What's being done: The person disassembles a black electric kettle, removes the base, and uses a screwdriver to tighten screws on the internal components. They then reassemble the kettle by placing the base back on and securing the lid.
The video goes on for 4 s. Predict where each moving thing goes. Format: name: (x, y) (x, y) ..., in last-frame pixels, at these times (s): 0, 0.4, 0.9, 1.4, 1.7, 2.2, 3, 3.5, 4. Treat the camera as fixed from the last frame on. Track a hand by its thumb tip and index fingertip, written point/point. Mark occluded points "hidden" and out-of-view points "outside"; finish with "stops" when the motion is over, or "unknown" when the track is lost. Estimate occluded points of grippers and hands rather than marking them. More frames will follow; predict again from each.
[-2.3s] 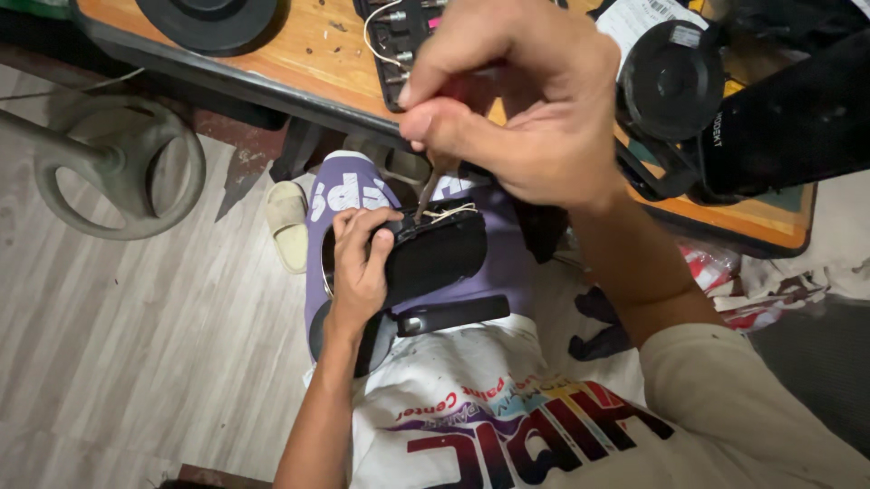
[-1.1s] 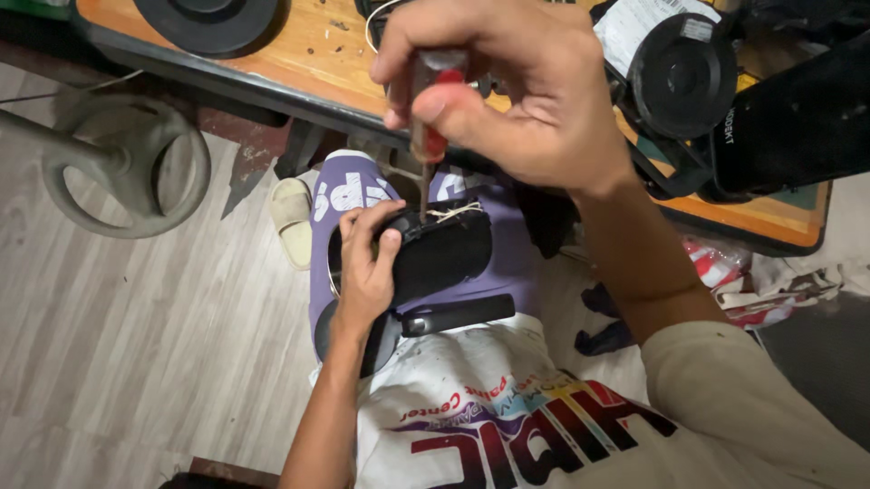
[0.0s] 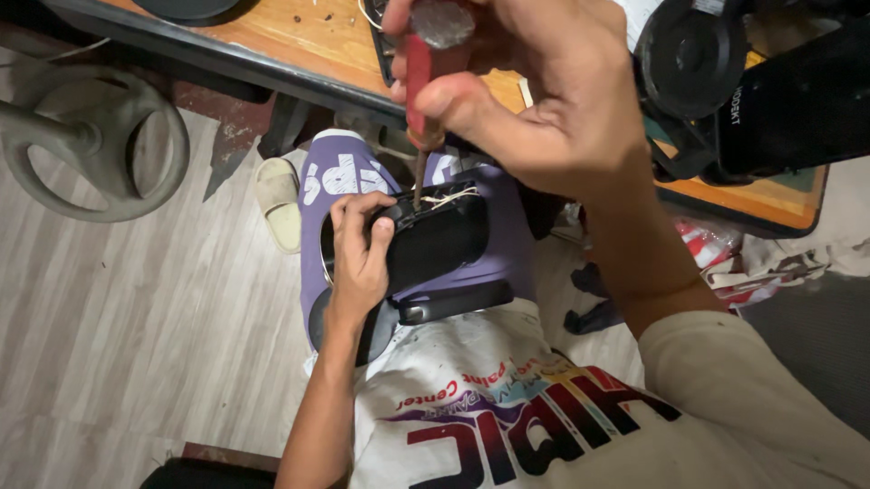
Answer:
black electric kettle: (424, 240) (427, 243) (427, 244) (427, 243) (428, 238) (430, 236) (435, 230) (437, 227) (445, 241)
red-handled screwdriver: (427, 102) (446, 95) (429, 137) (431, 116) (448, 107) (548, 34) hidden hidden hidden
left hand: (389, 218)/(390, 202) (390, 223)/(392, 208) (387, 221)/(389, 207) (393, 221)/(395, 205) (391, 221)/(392, 206) (398, 228)/(392, 214) (385, 223)/(394, 196) (408, 228)/(390, 186) (413, 234)/(393, 195)
right hand: (433, 95)/(423, 29) (432, 72)/(446, 27) (451, 113)/(414, 62) (438, 109)/(442, 34) (441, 91)/(458, 40) outside/(844, 68) (719, 32)/(756, 22) unknown

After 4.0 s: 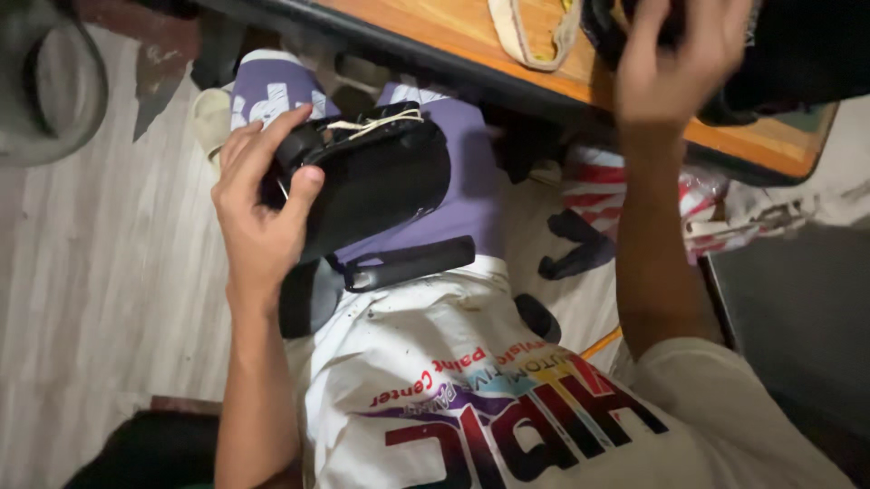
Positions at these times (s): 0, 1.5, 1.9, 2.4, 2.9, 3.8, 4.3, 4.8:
black electric kettle: (370, 177) (303, 174) (313, 166) (330, 161) (339, 164) (325, 163) (326, 167) (340, 165)
black kettle lid with handle cover: (363, 276) (307, 113) (317, 108) (328, 106) (330, 107) (326, 117) stops
left hand: (328, 162)/(303, 109) (291, 213)/(253, 111) (297, 194)/(251, 94) (312, 183)/(272, 94) (309, 167)/(275, 103) (298, 166)/(248, 107) (295, 163)/(268, 123) (291, 165)/(261, 109)
right hand: (648, 14)/(645, 12) (315, 133)/(271, 86) (330, 137)/(282, 72) (333, 133)/(287, 62) (337, 114)/(306, 69) (344, 133)/(299, 74) (341, 128)/(293, 62) (374, 122)/(349, 67)

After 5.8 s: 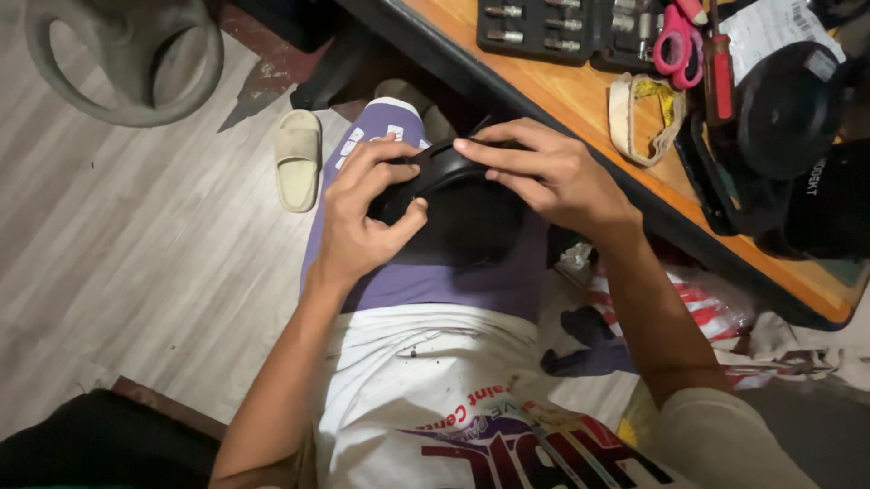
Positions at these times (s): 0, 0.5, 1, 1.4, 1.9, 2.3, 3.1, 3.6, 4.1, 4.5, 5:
black electric kettle: (458, 217) (451, 216) (449, 207) (444, 206) (441, 208) (441, 209) (442, 211) (444, 208) (451, 215) (457, 220) (463, 224)
black kettle lid with handle cover: (435, 171) (440, 164) (440, 164) (439, 164) (440, 163) (440, 165) (442, 168) (443, 168) (445, 173) (449, 178) (451, 182)
left hand: (421, 201)/(413, 176) (423, 182)/(417, 150) (430, 229)/(404, 126) (429, 222)/(407, 132) (429, 218)/(410, 132) (429, 219)/(412, 133) (427, 216)/(410, 143) (430, 217)/(421, 151) (430, 215)/(430, 154) (434, 227)/(432, 160) (438, 221)/(445, 162)
right hand: (491, 179)/(462, 147) (483, 173)/(476, 126) (492, 166)/(492, 133) (491, 169)/(492, 128) (494, 158)/(493, 124) (489, 164)/(488, 128) (487, 174)/(483, 135) (488, 177)/(481, 139) (491, 183)/(484, 148) (487, 189)/(480, 152) (477, 199)/(468, 161)

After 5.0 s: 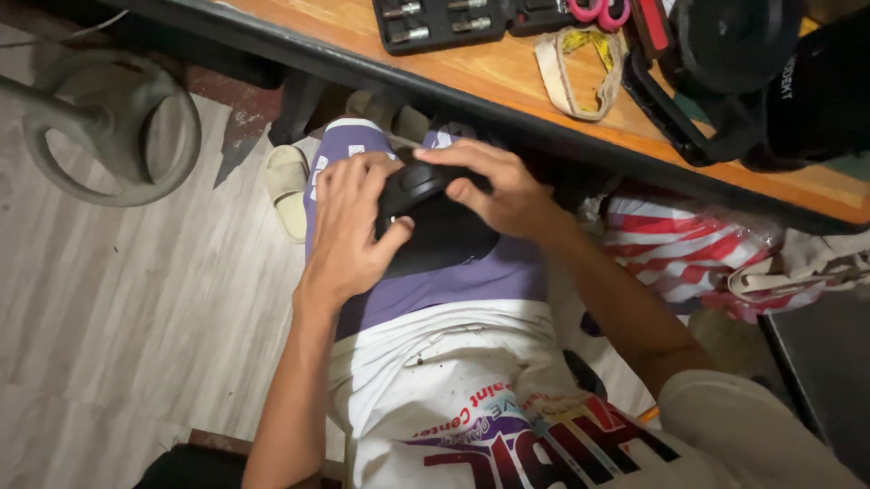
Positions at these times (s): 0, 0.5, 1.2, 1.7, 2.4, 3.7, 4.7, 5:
black electric kettle: (438, 220) (419, 216) (416, 213) (406, 208) (385, 228) (430, 289) (438, 305) (433, 290)
black kettle lid with handle cover: (413, 183) (380, 167) (389, 161) (359, 157) (329, 152) (416, 218) (390, 276) (387, 287)
left hand: (411, 225)/(401, 166) (333, 175)/(359, 166) (365, 189)/(370, 150) (346, 185)/(331, 157) (280, 175)/(311, 167) (405, 220)/(420, 204) (422, 296)/(403, 256) (422, 300)/(398, 261)
right hand: (444, 192)/(425, 156) (487, 157)/(469, 145) (487, 156)/(465, 131) (461, 146)/(442, 116) (445, 169)/(420, 131) (463, 189)/(440, 198) (456, 260)/(453, 250) (446, 251)/(437, 237)

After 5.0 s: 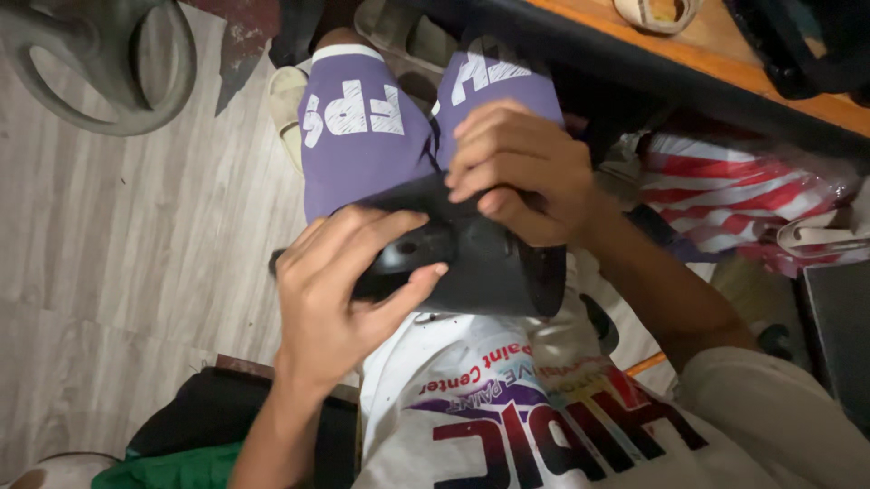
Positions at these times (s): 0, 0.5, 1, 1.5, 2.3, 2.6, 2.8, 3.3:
black electric kettle: (455, 258) (430, 224) (421, 201) (424, 198) (446, 201) (448, 197) (445, 203) (421, 205)
black kettle lid with handle cover: (402, 254) (396, 180) (443, 248) (460, 242) (435, 141) (444, 139) (446, 162) (395, 136)
left hand: (442, 269)/(414, 224) (421, 205)/(390, 164) (444, 276)/(432, 221) (471, 266)/(445, 217) (438, 157)/(438, 102) (443, 156)/(448, 105) (441, 185)/(443, 124) (391, 137)/(403, 97)
right hand: (472, 213)/(461, 196) (456, 195)/(442, 148) (484, 242)/(473, 206) (488, 240)/(485, 201) (471, 138)/(466, 115) (473, 143)/(468, 121) (472, 170)/(466, 142) (452, 132)/(427, 119)

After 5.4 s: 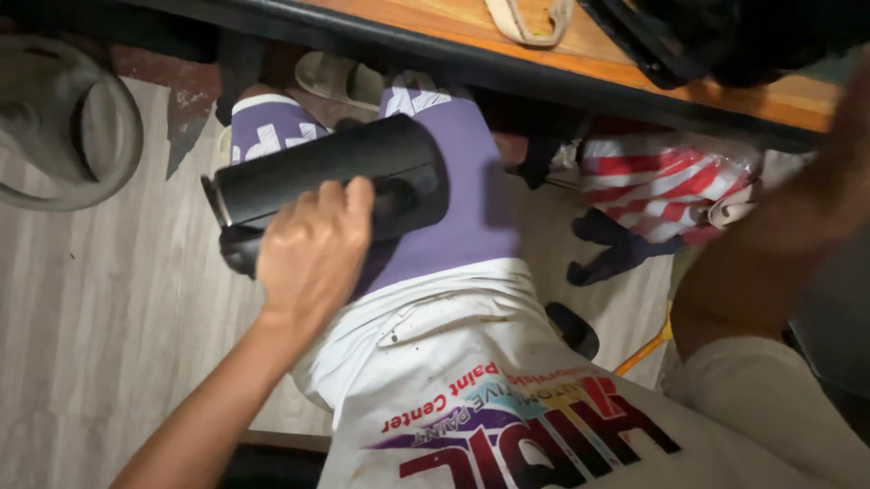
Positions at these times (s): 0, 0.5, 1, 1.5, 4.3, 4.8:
black electric kettle: (333, 183) (331, 173) (329, 178) (324, 182) (350, 185) (351, 192)
red-handled screwdriver: hidden (647, 202) (535, 184) (534, 203) hidden hidden
black kettle lid with handle cover: (245, 247) (247, 235) (255, 232) (251, 232) (213, 137) (209, 161)
left hand: (344, 199)/(344, 208) (343, 192)/(345, 204) (349, 186)/(350, 195) (343, 181)/(348, 193) (361, 126)/(365, 78) (378, 139)/(356, 98)
right hand: outside (775, 229)/(677, 149) (521, 212)/(587, 136) (558, 204)/(577, 125) unknown

